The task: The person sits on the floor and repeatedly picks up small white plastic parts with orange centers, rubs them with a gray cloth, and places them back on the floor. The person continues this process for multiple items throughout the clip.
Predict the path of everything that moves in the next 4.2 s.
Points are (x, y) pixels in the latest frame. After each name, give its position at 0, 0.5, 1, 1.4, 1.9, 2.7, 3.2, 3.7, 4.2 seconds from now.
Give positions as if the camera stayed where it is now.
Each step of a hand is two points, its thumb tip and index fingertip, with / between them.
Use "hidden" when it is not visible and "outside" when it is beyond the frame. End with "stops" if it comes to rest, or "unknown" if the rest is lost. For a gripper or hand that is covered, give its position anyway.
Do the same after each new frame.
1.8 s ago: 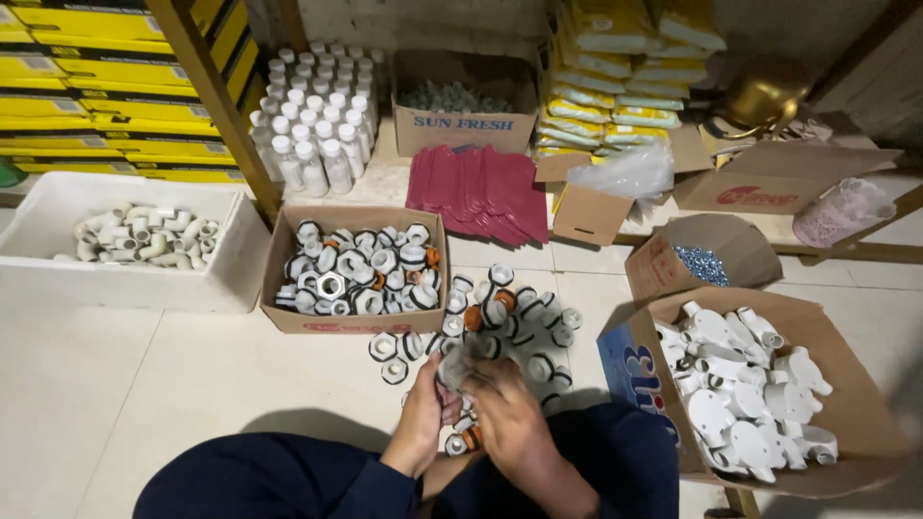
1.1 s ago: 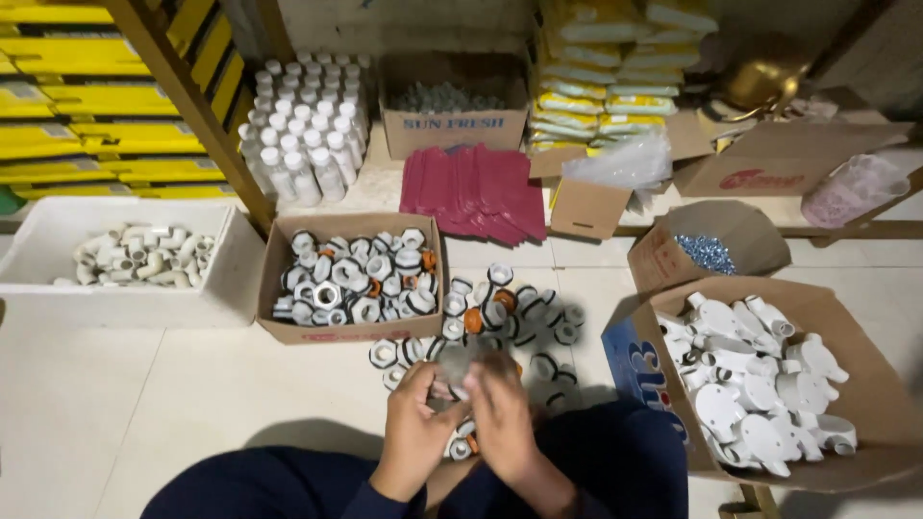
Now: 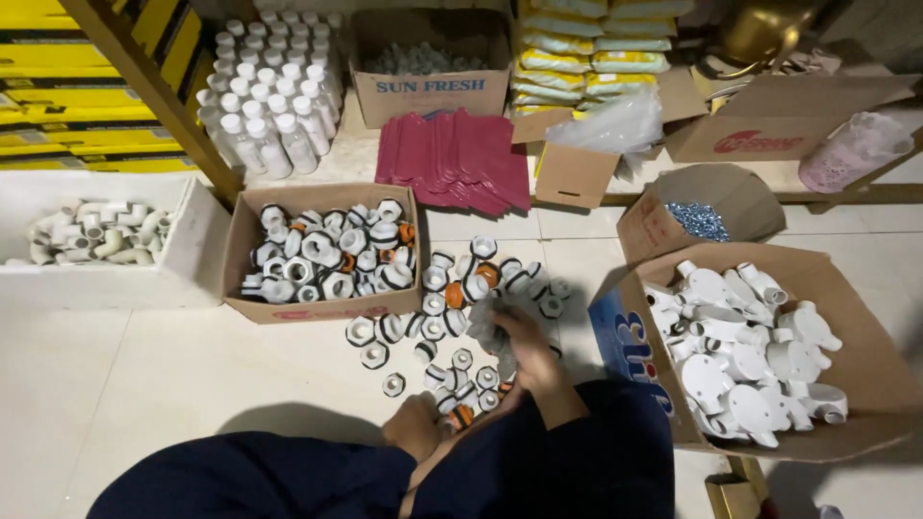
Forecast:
gray cloth: (490, 329) (472, 339) (454, 340) (462, 349) (441, 368) (479, 343) (469, 343) (407, 354) (463, 333)
white fitting with black ring: (394, 385) (419, 370) (449, 368) (438, 347) (420, 376) hidden hidden hidden hidden
large white hex fitting with black ring: (359, 330) (359, 330) (359, 330) (359, 330) (359, 330) (376, 348) (383, 356) (402, 353) (430, 348)
left hand: (443, 425)/(432, 418) (440, 375)/(427, 367) (454, 364)/(458, 371) (423, 348)/(415, 342) (398, 344)/(433, 390) (371, 327)/(360, 316) (394, 365)/(385, 362) (402, 341)/(432, 347) (407, 331)/(441, 346)
right hand: (492, 312)/(488, 311) (468, 330)/(467, 321) (459, 329)/(449, 331) (448, 355)/(451, 320) (426, 397)/(434, 379) (462, 327)/(480, 320) (459, 335)/(474, 331) (430, 376)/(419, 369) (461, 338)/(456, 316)

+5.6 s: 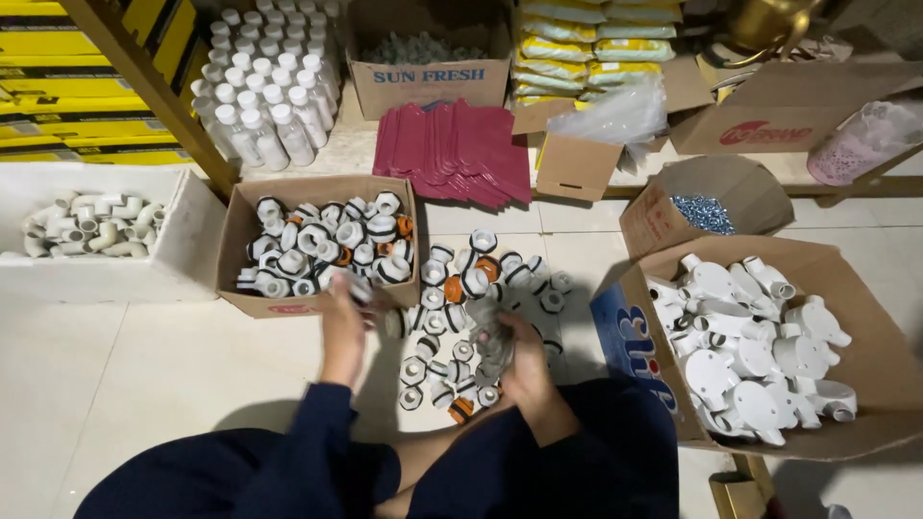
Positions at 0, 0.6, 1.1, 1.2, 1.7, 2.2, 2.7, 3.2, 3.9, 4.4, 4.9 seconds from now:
gray cloth: (489, 340) (479, 339) (476, 338) (465, 324) (443, 329) (469, 319) (440, 321) (492, 313) (471, 320) (423, 341) (462, 326)
large white hex fitting with black ring: (350, 290) (251, 239) stops
white fitting with black ring: (411, 398) (416, 396) (426, 349) (434, 350) (420, 336) (436, 335) (430, 342) (311, 270) hidden hidden hidden
white fitting with black ring: (412, 371) (412, 371) (412, 371) (412, 371) (412, 371) (412, 371) (412, 371) (412, 371) (406, 360) (418, 351) (434, 337)
left hand: (340, 272)/(353, 286) (423, 393)/(396, 382) (419, 352)/(417, 359) (418, 341)/(441, 346) (414, 328)/(420, 350) (459, 343)/(435, 320) (449, 350)/(443, 327) (348, 282)/(308, 252) (423, 364)/(399, 358) (409, 326)/(422, 348) (459, 351)/(436, 319)
right hand: (497, 312)/(496, 320) (488, 318)/(479, 316) (485, 314)/(467, 315) (479, 309)/(464, 324) (455, 347)/(451, 339) (469, 328)/(467, 311) (448, 346)/(446, 333) (501, 313)/(493, 311) (478, 323)/(476, 313) (450, 353)/(433, 347) (477, 329)/(469, 319)

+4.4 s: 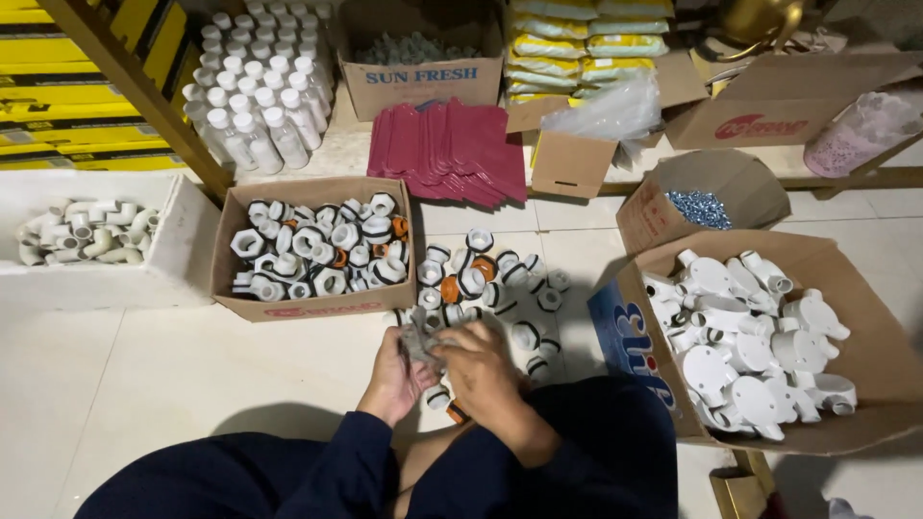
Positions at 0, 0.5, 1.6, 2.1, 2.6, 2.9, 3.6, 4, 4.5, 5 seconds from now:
gray cloth: (420, 343) (460, 327) (519, 312) (531, 300) (516, 303) (487, 310) (439, 324) (477, 333) (469, 334) (448, 329)
white fitting with black ring: (416, 352) (431, 339) (300, 244) hidden hidden hidden hidden hidden hidden hidden
orange fitting with black ring: (450, 288) (450, 288) (450, 288) (484, 266) (441, 318) stops
large white hex fitting with black ring: hidden hidden (471, 281) (456, 306) (441, 331) (432, 346) (423, 350) (412, 340) (426, 329) (393, 307)
left hand: (406, 328)/(420, 350) (457, 352)/(433, 321) (336, 250)/(290, 235) (480, 297)/(487, 277) (450, 359)/(460, 329) (406, 337)/(438, 337) (409, 316)/(443, 333) (429, 326)/(423, 322) (408, 319)/(429, 318) (365, 302)/(390, 295)
right hand: (448, 354)/(430, 349) (475, 329)/(467, 320) (533, 287)/(522, 292) (549, 280)/(534, 286) (533, 288)/(525, 288) (488, 300)/(492, 288) (444, 342)/(431, 325) (492, 328)/(476, 324) (483, 319)/(472, 296) (467, 335)/(445, 328)

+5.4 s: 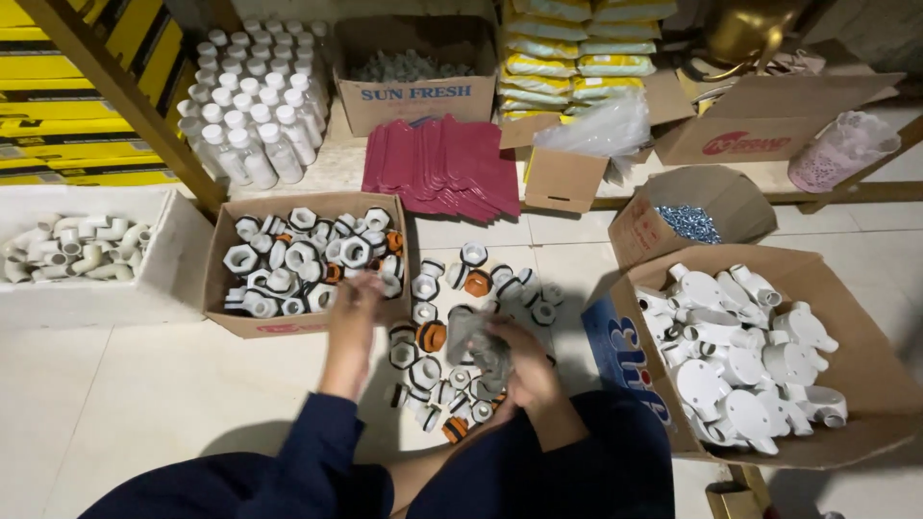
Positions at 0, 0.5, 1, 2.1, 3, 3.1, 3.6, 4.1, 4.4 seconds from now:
gray cloth: (477, 343) (430, 346) (501, 341) (463, 326) (458, 329) (459, 330) (463, 335) (456, 348) (471, 333)
large white hex fitting with black ring: (424, 373) (425, 372) (426, 371) (459, 365) (436, 342) (439, 340) (417, 340) (391, 327) (356, 261)
left hand: (374, 282)/(370, 275) (385, 307)/(391, 312) (427, 367)/(420, 378) (440, 351)/(458, 342) (409, 329)/(443, 322) (414, 331)/(445, 330) (398, 316)/(428, 329) (367, 311)/(403, 316) (306, 246)/(331, 263)
right hand: (487, 322)/(482, 315) (446, 381)/(461, 349) (511, 309)/(502, 307) (470, 333)/(467, 341) (443, 359)/(462, 323) (438, 361)/(458, 324) (472, 354)/(474, 349) (461, 364)/(454, 355) (478, 337)/(470, 332)

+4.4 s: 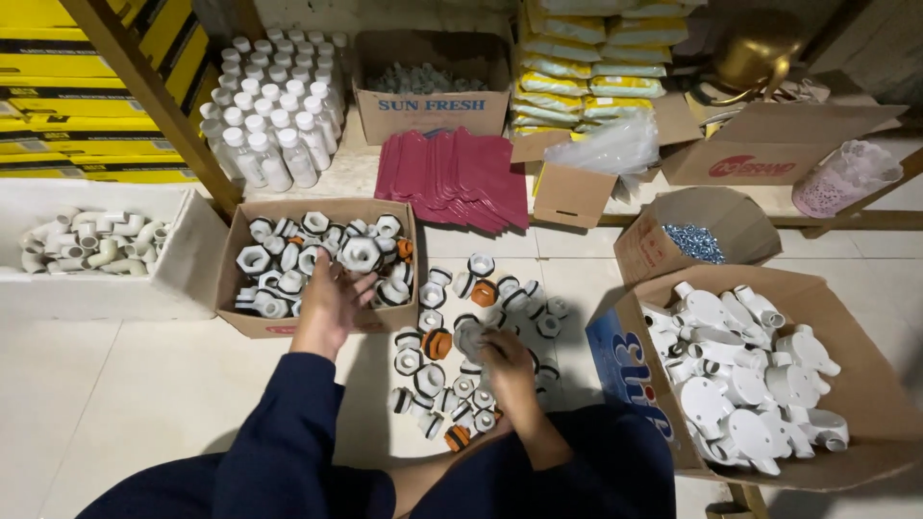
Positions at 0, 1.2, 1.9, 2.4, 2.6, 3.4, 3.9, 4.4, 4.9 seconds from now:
gray cloth: (477, 342) (439, 354) (450, 356) (475, 358) (478, 355) (516, 334) (500, 331) (445, 349) (467, 336)
white fitting with black ring: (402, 399) hidden (428, 356) (438, 334) (413, 326) hidden hidden hidden hidden
white fitting with black ring: (430, 424) (430, 424) (430, 424) (430, 424) (430, 424) (431, 389) (431, 373) (423, 361) (424, 346)
left hand: (320, 249)/(342, 266) (421, 340)/(443, 354) (439, 370)/(445, 331) (451, 343)/(446, 322) (396, 320)/(419, 321) (432, 408)/(432, 399) (438, 383)/(429, 361) (443, 369)/(436, 336) (409, 334)/(441, 344)
right hand: (483, 346)/(476, 341) (452, 373)/(445, 367) (469, 369)/(454, 369) (471, 350)/(462, 339) (490, 359)/(488, 353) (512, 334)/(525, 323) (489, 340)/(500, 314) (455, 363)/(443, 352) (465, 350)/(459, 345)

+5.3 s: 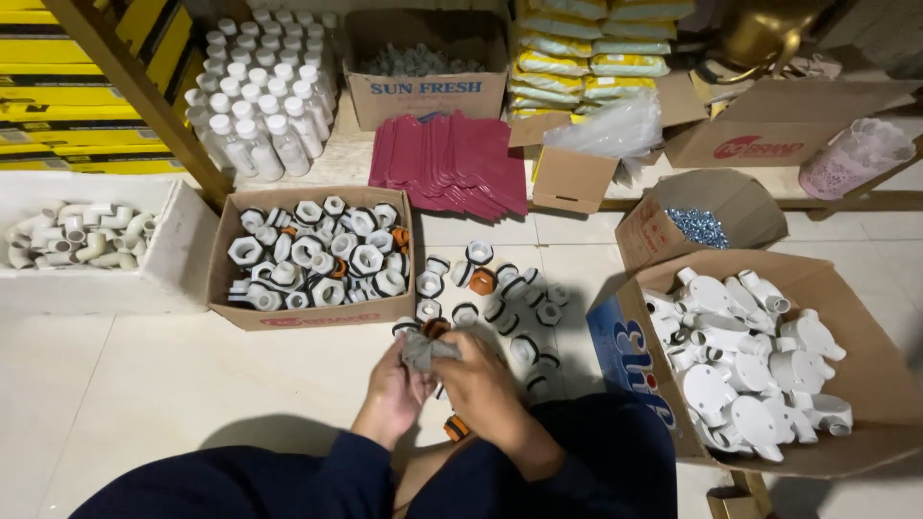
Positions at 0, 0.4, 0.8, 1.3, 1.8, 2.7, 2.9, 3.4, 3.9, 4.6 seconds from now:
gray cloth: (425, 352) (506, 311) (495, 315) (491, 319) (477, 319) (464, 324) (507, 312) (528, 356) hidden hidden
white fitting with black ring: hidden (445, 388) (445, 388) (450, 368) (457, 344) (432, 332) (358, 303) hidden hidden hidden
small orange fitting with black ring: (457, 428) (457, 428) (457, 428) (457, 428) (457, 428) (457, 428) (457, 428) (457, 428) (409, 426) (398, 433)
left hand: (402, 334)/(422, 347) (294, 265)/(324, 283) (439, 370)/(447, 364) (437, 388)/(444, 363) (470, 361)/(452, 347) (440, 337)/(442, 323) (366, 296)/(359, 300) (365, 315)/(355, 318) (396, 353)/(374, 361) (385, 366)/(370, 357)
right hand: (448, 366)/(435, 363) (508, 321)/(505, 318) (491, 319)/(492, 316) (496, 329)/(489, 318) (480, 340)/(479, 331) (471, 346)/(473, 337) (485, 337)/(514, 309) (523, 349)/(529, 354) (477, 345)/(475, 332) (459, 355)/(484, 343)

